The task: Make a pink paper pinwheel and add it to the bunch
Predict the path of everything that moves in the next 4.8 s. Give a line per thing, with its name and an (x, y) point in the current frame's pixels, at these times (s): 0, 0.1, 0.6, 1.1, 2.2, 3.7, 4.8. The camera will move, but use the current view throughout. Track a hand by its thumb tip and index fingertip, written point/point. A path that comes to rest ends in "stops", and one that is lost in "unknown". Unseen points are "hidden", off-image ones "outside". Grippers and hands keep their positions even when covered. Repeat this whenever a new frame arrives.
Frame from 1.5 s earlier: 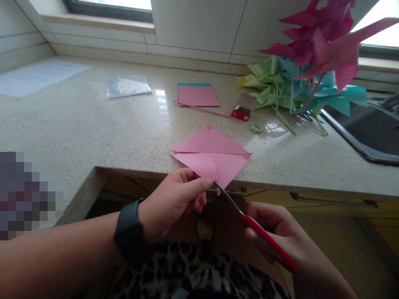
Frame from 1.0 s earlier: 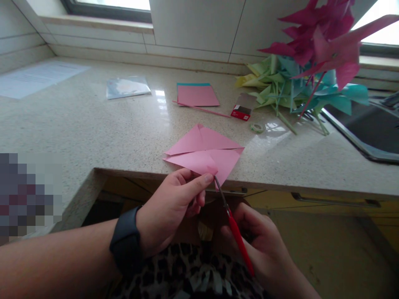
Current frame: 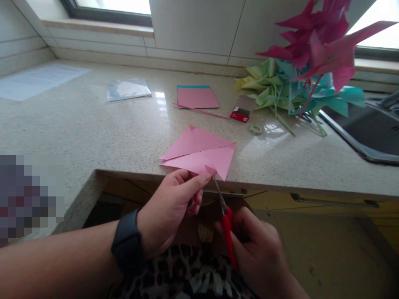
pink paper pinwheel sheet: (199, 152) (199, 151) (194, 150) (206, 159) (211, 162) (219, 164) (207, 156)
red-handled scissors: (226, 218) (226, 216) (240, 221) (245, 231) (244, 230) (305, 220) (229, 190)
left hand: (214, 171)/(207, 185) (214, 173)/(207, 187) (208, 168)/(205, 181) (211, 176)/(199, 193) (212, 178)/(195, 197) (219, 182)/(209, 189) (211, 181)/(201, 183)
right hand: (219, 225)/(236, 240) (222, 224)/(236, 239) (229, 229)/(250, 244) (235, 244)/(245, 248) (236, 242)/(244, 249) (261, 225)/(270, 224) (222, 197)/(223, 188)

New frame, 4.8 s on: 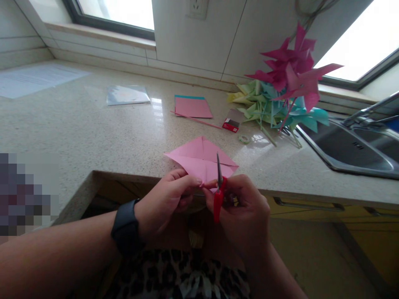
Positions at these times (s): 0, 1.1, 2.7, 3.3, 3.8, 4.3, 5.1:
pink paper pinwheel sheet: (201, 160) (202, 158) (195, 148) stops
red-handled scissors: (219, 191) (254, 156) (258, 154) stops
left hand: (205, 183)/(195, 185) (200, 172)/(192, 182) (199, 166)/(193, 172) (197, 169)/(191, 177) (196, 175)/(193, 173) (195, 172)/(193, 172) (193, 173)/(192, 171)
right hand: (213, 198)/(215, 189) (247, 162)/(252, 158) (242, 115)/(245, 114) (241, 114)/(241, 115) (241, 116)/(240, 115) (240, 116)/(239, 116) (239, 119)/(236, 119)

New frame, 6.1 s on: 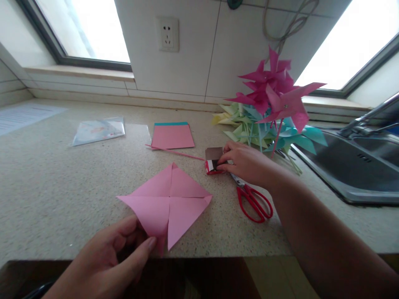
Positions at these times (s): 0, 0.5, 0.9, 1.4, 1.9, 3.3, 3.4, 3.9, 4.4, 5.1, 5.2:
left hand: (161, 237)/(170, 224) (163, 241)/(170, 219) (162, 235)/(170, 217) (162, 238)/(169, 221) (162, 238)/(170, 225) (158, 235)/(166, 224) (157, 235)/(165, 222) (156, 237)/(160, 241) (145, 241)/(144, 237) (153, 258)/(160, 236) (152, 256)/(160, 237)
right hand: (220, 167)/(219, 168) (222, 166)/(221, 169) (226, 168)/(225, 171) (226, 168)/(225, 170) (226, 168)/(222, 171) (201, 188)/(199, 190) (202, 188)/(198, 188) (202, 186)/(199, 189) (203, 180)/(204, 181) (199, 185)/(195, 185) (199, 183)/(199, 183)

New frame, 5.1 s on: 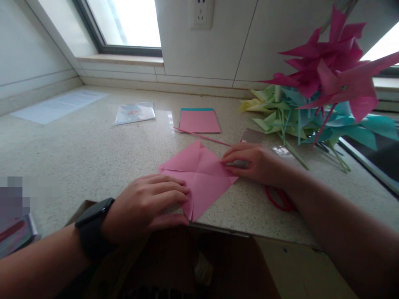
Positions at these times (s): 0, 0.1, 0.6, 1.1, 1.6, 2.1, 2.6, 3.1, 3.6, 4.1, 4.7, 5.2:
small metal pin: (221, 163) (224, 162) (226, 159) (198, 187) (193, 184) (194, 184) hidden hidden hidden hidden hidden hidden
left hand: (184, 220)/(190, 204) (184, 218)/(190, 205) (187, 189)/(187, 190) (190, 174)/(191, 180) (191, 176)/(192, 180) (191, 179)/(193, 182) (192, 181)/(196, 184) (194, 187)/(193, 183) (187, 186)/(187, 184) (182, 193)/(186, 191) (185, 197)/(191, 197) (185, 196)/(193, 197)
right hand: (226, 168)/(222, 167) (227, 166)/(226, 166) (229, 160)/(226, 163) (200, 188)/(200, 191) (195, 185)/(195, 187) (193, 187)/(196, 187) (195, 188)/(199, 186) (197, 182)/(202, 177) (220, 156)/(221, 155) (241, 184)/(231, 185) (234, 186)/(230, 185) (233, 180)/(229, 180)

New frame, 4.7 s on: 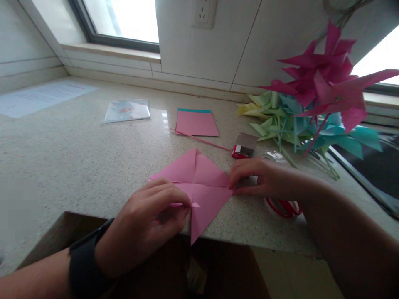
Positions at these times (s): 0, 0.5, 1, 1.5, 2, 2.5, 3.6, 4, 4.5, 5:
pink paper pinwheel sheet: (194, 185) (195, 186) (196, 187) (196, 189) (195, 191) (195, 191) (199, 194) (200, 195) (199, 197) (197, 194)
left hand: (183, 208)/(191, 208) (184, 207)/(193, 209) (185, 206)/(193, 207) (188, 207)/(194, 208) (191, 210)/(196, 210) (190, 207)/(197, 208) (191, 208)/(199, 205) (191, 208)/(196, 193) (191, 206)/(196, 179) (190, 204)/(193, 182)
right hand: (234, 194)/(230, 193) (235, 188)/(230, 188) (225, 190)/(227, 189) (221, 194)/(211, 196) (211, 192)/(209, 186) (207, 195)/(210, 189) (210, 203)/(216, 209) (211, 207)/(217, 214) (203, 211)/(209, 201) (199, 202)/(205, 206)

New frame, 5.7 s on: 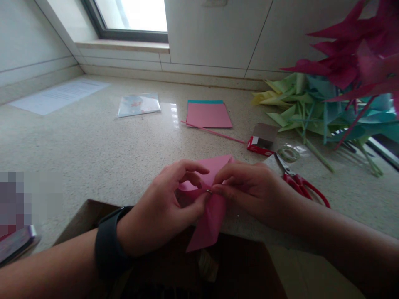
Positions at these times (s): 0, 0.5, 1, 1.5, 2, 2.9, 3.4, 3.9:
pink paper pinwheel sheet: (210, 190) (210, 191) (211, 191) (214, 189) (215, 189) (214, 188) (215, 191) (218, 197)
left hand: (207, 197)/(207, 174) (206, 197)/(208, 176) (206, 199)/(211, 180) (205, 198)/(209, 176) (205, 198)/(209, 179) (202, 196)/(206, 181) (200, 201)/(209, 189) (203, 205)/(213, 194)
right hand: (215, 189)/(216, 193) (215, 203)/(211, 187) (217, 204)/(212, 192) (235, 156)/(236, 157) (228, 158)/(230, 150) (229, 176)/(223, 165) (233, 192)/(212, 188) (233, 202)/(219, 199)

